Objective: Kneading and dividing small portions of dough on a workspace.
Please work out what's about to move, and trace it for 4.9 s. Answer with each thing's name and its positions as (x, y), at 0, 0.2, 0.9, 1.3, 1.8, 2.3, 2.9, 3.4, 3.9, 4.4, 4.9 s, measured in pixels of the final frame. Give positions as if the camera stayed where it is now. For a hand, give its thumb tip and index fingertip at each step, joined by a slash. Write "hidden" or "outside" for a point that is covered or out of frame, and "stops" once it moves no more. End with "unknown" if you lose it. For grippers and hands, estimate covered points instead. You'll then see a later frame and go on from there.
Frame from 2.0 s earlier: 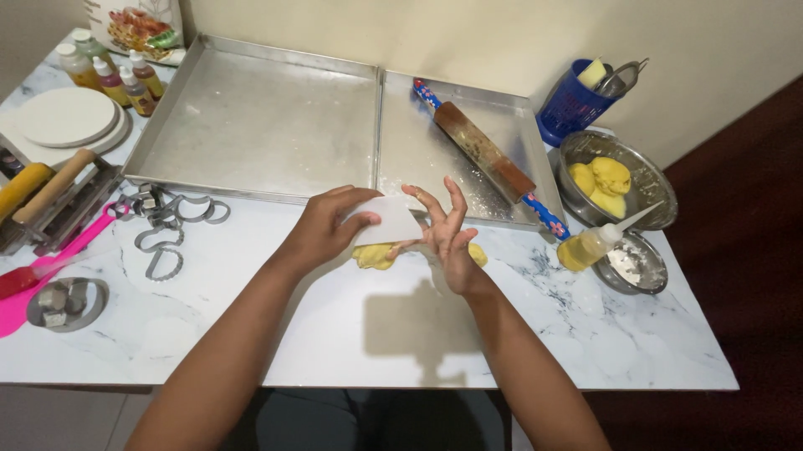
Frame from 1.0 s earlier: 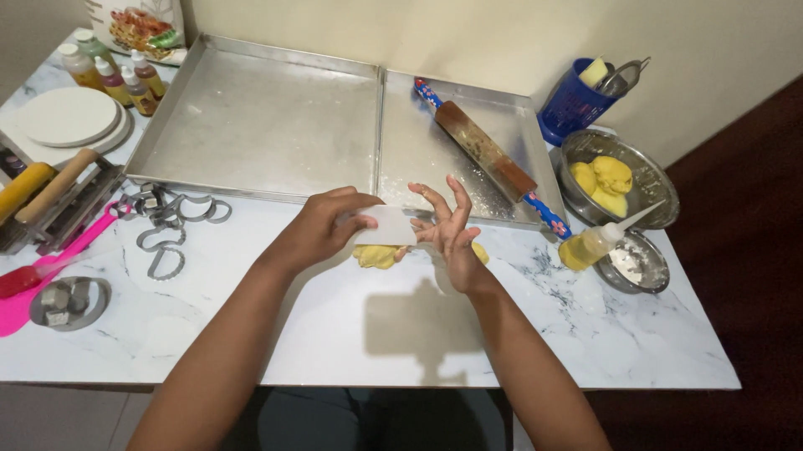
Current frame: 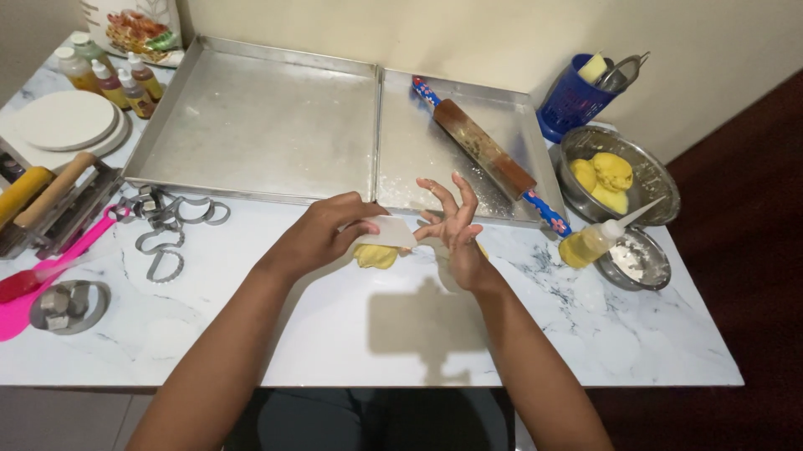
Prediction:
white plastic dough scraper: (384, 233) (385, 232) (350, 228) (347, 238) (355, 243) (339, 228) (385, 221) (396, 218) (392, 218) (385, 222) (376, 208)
left hand: (376, 230)/(385, 213) (376, 228)/(385, 211) (347, 227)/(357, 218) (325, 241)/(344, 231) (329, 243)/(351, 242) (325, 230)/(336, 223) (370, 213)/(377, 194) (393, 231)/(384, 222) (390, 226)/(379, 223) (390, 225)/(382, 218) (373, 208)/(361, 197)
right hand: (482, 228)/(455, 172) (484, 229)/(455, 174) (472, 232)/(454, 177) (468, 234)/(449, 180) (467, 233)/(445, 182) (481, 222)/(437, 184) (475, 215)/(419, 184) (497, 207)/(437, 181) (484, 216)/(433, 184) (473, 218)/(435, 185) (477, 206)/(431, 185)

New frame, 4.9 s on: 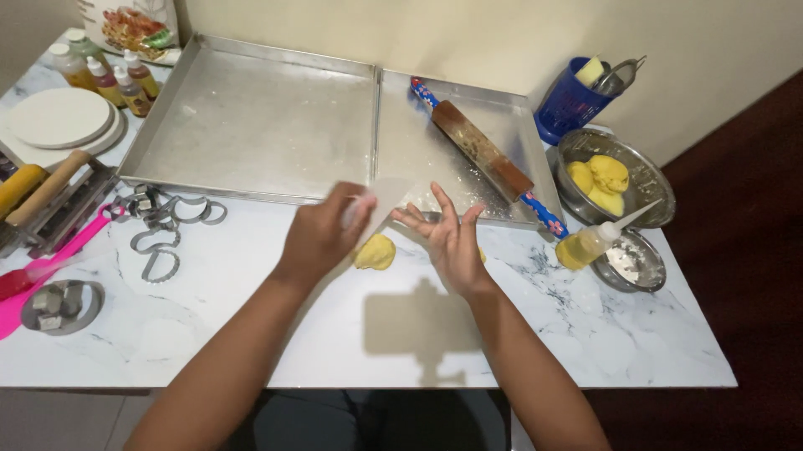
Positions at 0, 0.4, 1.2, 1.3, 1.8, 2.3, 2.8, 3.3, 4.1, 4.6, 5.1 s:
white plastic dough scraper: (378, 207) (366, 234) (358, 213) (368, 211) (378, 204) (374, 205) (347, 190) (338, 186) (349, 193) (376, 234) (374, 244)
left hand: (375, 206)/(362, 196) (360, 218)/(352, 211) (345, 192)/(345, 186) (358, 193)/(354, 184) (363, 193)/(354, 178) (362, 191)/(354, 176) (333, 176)/(322, 163) (324, 170)/(313, 157) (337, 176)/(327, 162) (376, 212)/(382, 196) (375, 216)/(386, 208)
right hand: (479, 205)/(433, 184) (486, 201)/(420, 202) (475, 203)/(407, 195) (474, 208)/(418, 188) (497, 203)/(426, 180) (487, 236)/(471, 175) (453, 237)/(433, 186) (391, 266)/(397, 208) (396, 259)/(404, 211) (392, 266)/(445, 209) (401, 287)/(467, 201)

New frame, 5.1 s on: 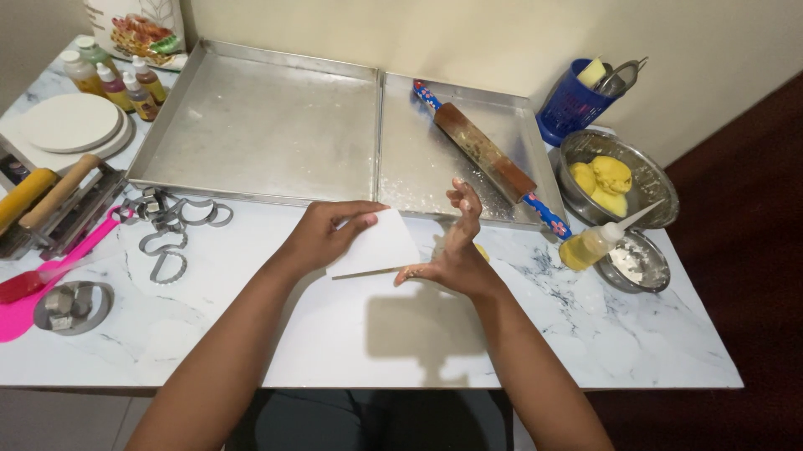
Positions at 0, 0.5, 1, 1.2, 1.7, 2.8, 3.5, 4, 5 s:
white plastic dough scraper: (374, 247) (376, 249) (378, 253) (377, 254) (378, 257) (390, 276) (387, 224) stops
left hand: (374, 219)/(385, 210) (377, 223)/(388, 213) (381, 229)/(390, 218) (384, 229)/(394, 219) (384, 234)/(394, 223) (392, 254)/(406, 243) (376, 207)/(375, 186) (379, 211)/(375, 193) (376, 204)/(371, 193)
right hand: (401, 290)/(466, 203) (406, 292)/(471, 205) (409, 299)/(466, 193) (411, 302)/(462, 192) (408, 305)/(456, 191) (408, 289)/(446, 186) (412, 237)/(460, 185) (410, 239)/(478, 187) (417, 231)/(469, 182)

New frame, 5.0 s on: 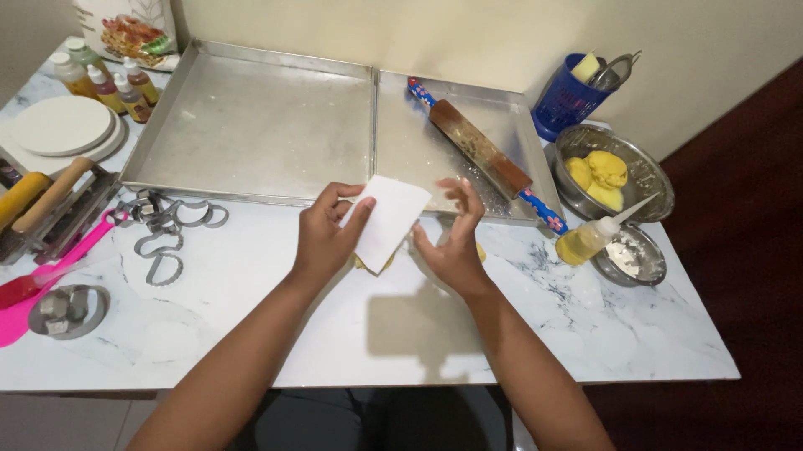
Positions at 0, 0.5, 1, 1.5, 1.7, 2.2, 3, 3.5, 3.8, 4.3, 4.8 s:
white plastic dough scraper: (386, 220) (381, 220) (345, 194) (348, 219) (352, 235) (340, 230) (330, 221) (331, 226) (333, 229) (329, 238) (328, 245)
left hand: (371, 204)/(366, 193) (367, 206)/(361, 192) (330, 181)/(321, 168) (340, 192)/(339, 183) (353, 211)/(352, 204) (342, 211)/(338, 201) (329, 210)/(315, 197) (333, 216)/(323, 204) (337, 222)/(324, 208) (336, 237)/(323, 227) (336, 233)/(324, 228)
right hand: (412, 230)/(463, 180) (403, 236)/(424, 192) (386, 260)/(395, 205) (408, 245)/(415, 194) (410, 243)/(414, 195) (409, 244)/(411, 197) (409, 246)/(410, 200) (401, 252)/(399, 209) (398, 255)/(392, 216) (397, 252)/(392, 215) (374, 274)/(377, 221)

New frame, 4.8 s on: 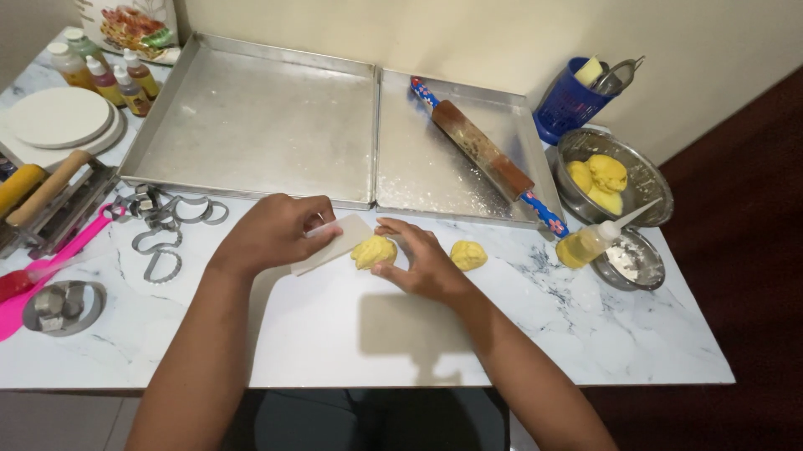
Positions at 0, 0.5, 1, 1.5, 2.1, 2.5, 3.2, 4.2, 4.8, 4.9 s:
white plastic dough scraper: (330, 243) (325, 250) (296, 211) (296, 211) (303, 215) (311, 215) (309, 220) (319, 226) (358, 202) (356, 203)
lump of yellow dough: (373, 253) (378, 250) (365, 259) (403, 253) (410, 259) (398, 255) (401, 262) (390, 256) (407, 250) (407, 250)
left hand: (338, 231)/(326, 226) (326, 241)/(314, 237) (293, 200)/(281, 199) (294, 198)/(282, 198) (300, 202)/(287, 202) (310, 204)/(297, 206) (310, 209)/(298, 208) (319, 213)/(308, 210) (348, 194)/(352, 185) (355, 201)/(357, 187)
right hand: (375, 272)/(379, 219) (363, 263)/(373, 225) (359, 276)/(351, 243) (403, 269)/(393, 239) (415, 267)/(400, 243) (409, 251)/(398, 244) (415, 259)/(403, 242) (408, 258)/(392, 248) (424, 242)/(421, 189) (429, 248)/(432, 184)

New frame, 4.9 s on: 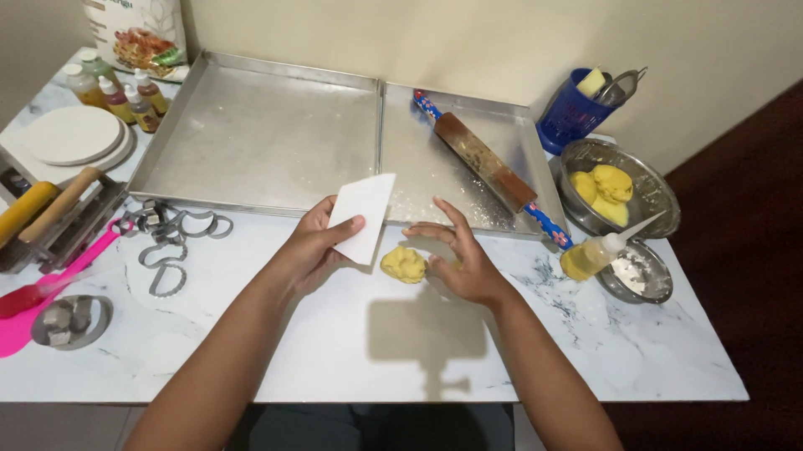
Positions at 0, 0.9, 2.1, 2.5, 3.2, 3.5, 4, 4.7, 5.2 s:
white plastic dough scraper: (360, 217) (384, 245) (390, 250) (390, 251) (385, 245) (383, 250) (363, 252) (365, 256) (367, 237)
left hand: (359, 215)/(361, 200) (385, 244)/(389, 227) (389, 251)/(394, 226) (389, 251)/(393, 226) (385, 244)/(387, 223) (383, 251)/(385, 229) (365, 253)/(367, 233) (367, 256)/(370, 236) (368, 230)/(366, 216)
right hand: (432, 261)/(435, 198) (431, 248)/(468, 196) (437, 240)/(470, 194) (438, 241)/(468, 195) (436, 243)/(459, 199) (443, 235)/(447, 206) (441, 234)/(445, 208) (441, 235)/(445, 209) (459, 254)/(448, 203)

